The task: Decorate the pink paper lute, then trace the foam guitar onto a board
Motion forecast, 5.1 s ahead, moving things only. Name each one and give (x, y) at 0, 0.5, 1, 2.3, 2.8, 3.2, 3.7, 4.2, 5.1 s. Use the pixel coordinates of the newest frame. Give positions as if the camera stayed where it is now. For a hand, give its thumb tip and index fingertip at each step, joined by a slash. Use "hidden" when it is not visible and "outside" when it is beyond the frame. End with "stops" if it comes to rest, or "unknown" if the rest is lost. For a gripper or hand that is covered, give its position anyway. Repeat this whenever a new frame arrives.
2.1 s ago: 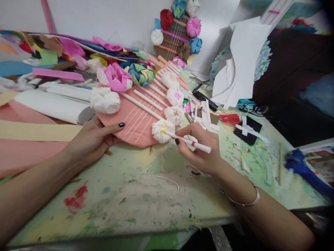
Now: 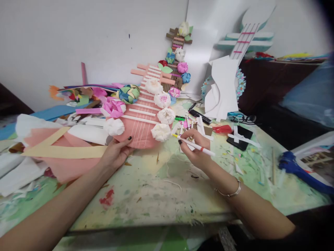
white marker with yellow tip and red band: (193, 145) (189, 146) (190, 146) (188, 150) (189, 150) (191, 150) (188, 152) (186, 151) (186, 154)
right hand: (183, 141)/(182, 141) (183, 142)/(177, 139) (184, 143)/(178, 141) (181, 146)/(176, 146) (182, 146)/(177, 146) (183, 146)/(178, 146) (181, 148)/(175, 148) (179, 147)/(174, 147) (177, 151)/(172, 150)

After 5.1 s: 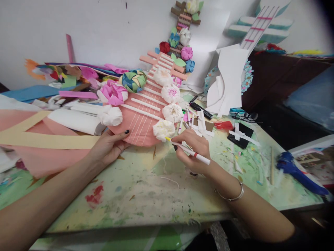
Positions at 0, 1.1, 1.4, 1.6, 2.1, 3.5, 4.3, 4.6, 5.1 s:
white marker with yellow tip and red band: (188, 151) (187, 152) (187, 153) (189, 151) (190, 153) (200, 136) (194, 137) stops
right hand: (179, 146)/(173, 145) (177, 147)/(171, 145) (177, 147)/(171, 146) (179, 146)/(173, 145) (179, 147)/(174, 146) (186, 137)/(184, 136) (184, 137)/(180, 136) (183, 138)/(179, 136) (183, 135)/(180, 133)

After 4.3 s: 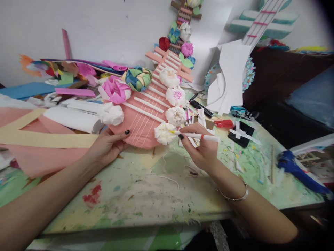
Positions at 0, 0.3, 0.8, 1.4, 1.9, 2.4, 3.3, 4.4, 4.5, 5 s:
white marker with yellow tip and red band: (195, 135) (194, 136) (195, 134) (204, 135) (195, 134) (202, 132) (196, 132) (199, 131) (204, 130) (204, 132)
right hand: (184, 136)/(180, 134) (183, 136)/(179, 135) (183, 134)/(180, 132) (190, 135)/(187, 135) (185, 135)/(182, 134) (189, 133)/(187, 132) (185, 133)/(182, 131) (187, 132)/(185, 130) (190, 130)/(188, 130) (190, 134)/(188, 134)

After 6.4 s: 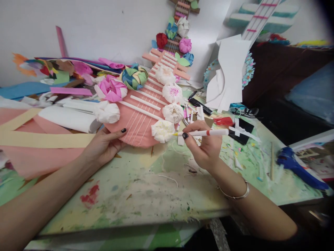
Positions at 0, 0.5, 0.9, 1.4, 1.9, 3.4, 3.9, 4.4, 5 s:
white marker with yellow tip and red band: (200, 133) (198, 134) (196, 134) (193, 134) (193, 136) (189, 138) (191, 141) (193, 142) (183, 146)
right hand: (186, 134)/(185, 135) (185, 135)/(184, 136) (184, 136)/(182, 137) (184, 136)/(181, 137) (183, 138)/(180, 139) (178, 141)/(175, 141) (178, 143)/(175, 143) (178, 143)/(175, 144) (172, 146)/(167, 143)

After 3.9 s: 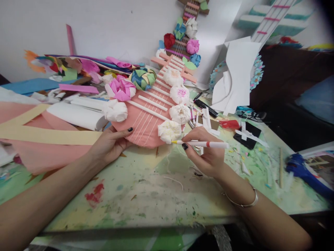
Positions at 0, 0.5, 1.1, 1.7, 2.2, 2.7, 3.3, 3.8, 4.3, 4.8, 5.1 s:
pink paper lute with flowers: (152, 103) (152, 103) (153, 103) (154, 103) (154, 104) (155, 104) (155, 105) (156, 105) (155, 105) (157, 113) (154, 117)
white marker with yellow tip and red band: (200, 144) (203, 145) (192, 149) (190, 149) (190, 148) (190, 149) (191, 147) (188, 145) (196, 143) (234, 120) (231, 118)
left hand: (134, 130)/(133, 120) (133, 130)/(132, 120) (135, 129)/(133, 120) (134, 130)/(132, 118) (135, 130)/(133, 118) (135, 129)/(134, 118) (135, 130)/(134, 118) (135, 130)/(134, 118) (135, 129)/(134, 119) (138, 131)/(137, 122) (134, 126)/(135, 127)
right hand: (187, 145)/(184, 145) (187, 145)/(184, 146) (181, 148)/(176, 144) (180, 148)/(173, 145) (179, 146)/(173, 143) (179, 147)/(174, 144) (181, 146)/(174, 142) (181, 146)/(173, 140) (187, 142)/(181, 135) (225, 117)/(224, 111) (221, 115)/(219, 112)

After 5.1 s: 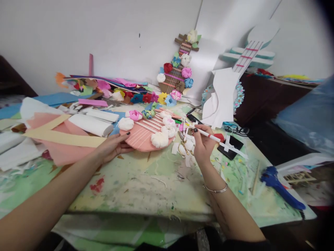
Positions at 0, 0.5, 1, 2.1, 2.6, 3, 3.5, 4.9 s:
white marker with yellow tip and red band: (204, 132) (186, 137) (179, 141) (177, 154) (172, 156) (175, 152) (181, 157) (199, 139)
white marker cap: hidden hidden (156, 147) (156, 156) (152, 157) (174, 168) (195, 160) hidden
left hand: (133, 135)/(134, 135) (137, 150)/(131, 157) (161, 148)/(159, 155) (156, 157)/(153, 166) (153, 158)/(153, 163) (173, 180)/(168, 175) (162, 153)/(167, 149) unknown
right hand: (196, 130)/(196, 127) (188, 134)/(186, 136) (181, 141)/(177, 141) (169, 156)/(167, 154) (165, 158)/(163, 155) (174, 146)/(170, 154) (179, 152)/(171, 142) (208, 127)/(194, 142)

